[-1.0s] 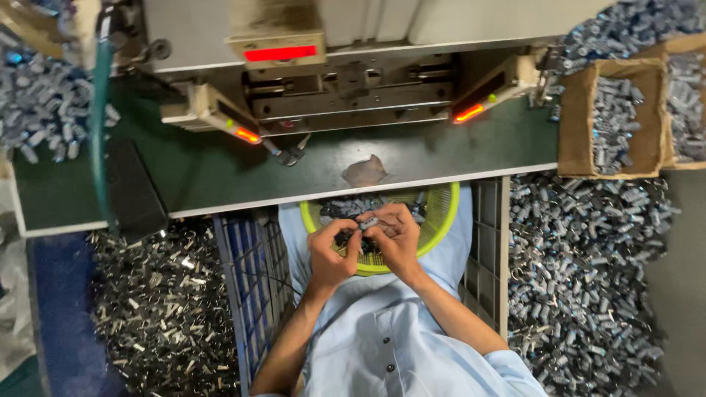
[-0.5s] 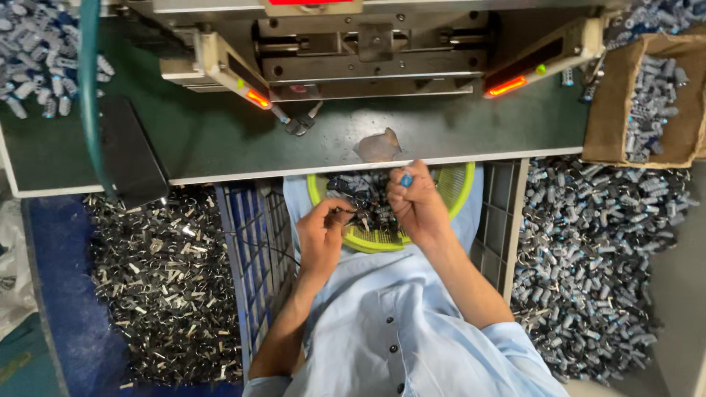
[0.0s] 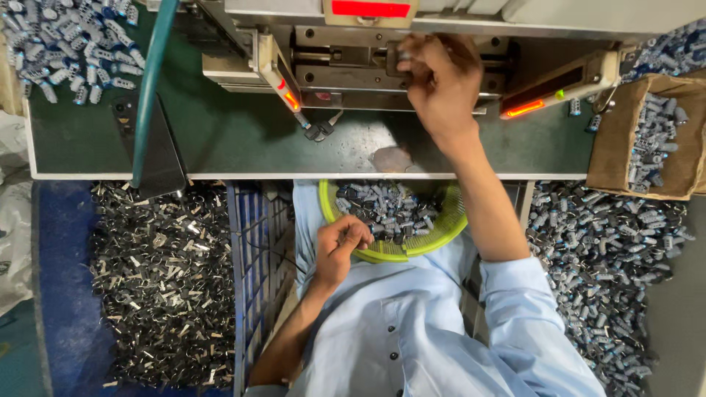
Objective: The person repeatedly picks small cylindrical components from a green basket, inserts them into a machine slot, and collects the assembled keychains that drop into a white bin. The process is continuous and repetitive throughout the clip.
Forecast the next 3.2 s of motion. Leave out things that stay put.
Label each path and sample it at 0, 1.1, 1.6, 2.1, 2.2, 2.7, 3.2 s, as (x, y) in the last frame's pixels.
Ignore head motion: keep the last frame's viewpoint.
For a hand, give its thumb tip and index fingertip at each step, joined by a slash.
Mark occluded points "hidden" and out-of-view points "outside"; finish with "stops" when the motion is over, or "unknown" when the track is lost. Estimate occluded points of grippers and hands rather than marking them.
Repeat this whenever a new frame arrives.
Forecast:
grey cylindrical component with blue tip: hidden (393, 216) (419, 88) hidden hidden hidden hidden
grey cylindrical component with blue tip: hidden hidden hidden hidden hidden (433, 214) (395, 218)
left hand: (358, 225)/(364, 239) (374, 236)/(381, 222) (365, 235)/(365, 232) (383, 209)/(385, 200) (389, 214)/(391, 206) (417, 221)/(424, 217) (387, 218)/(384, 215)
right hand: (422, 60)/(407, 45) (394, 216)/(407, 213) (429, 101)/(439, 94) unknown

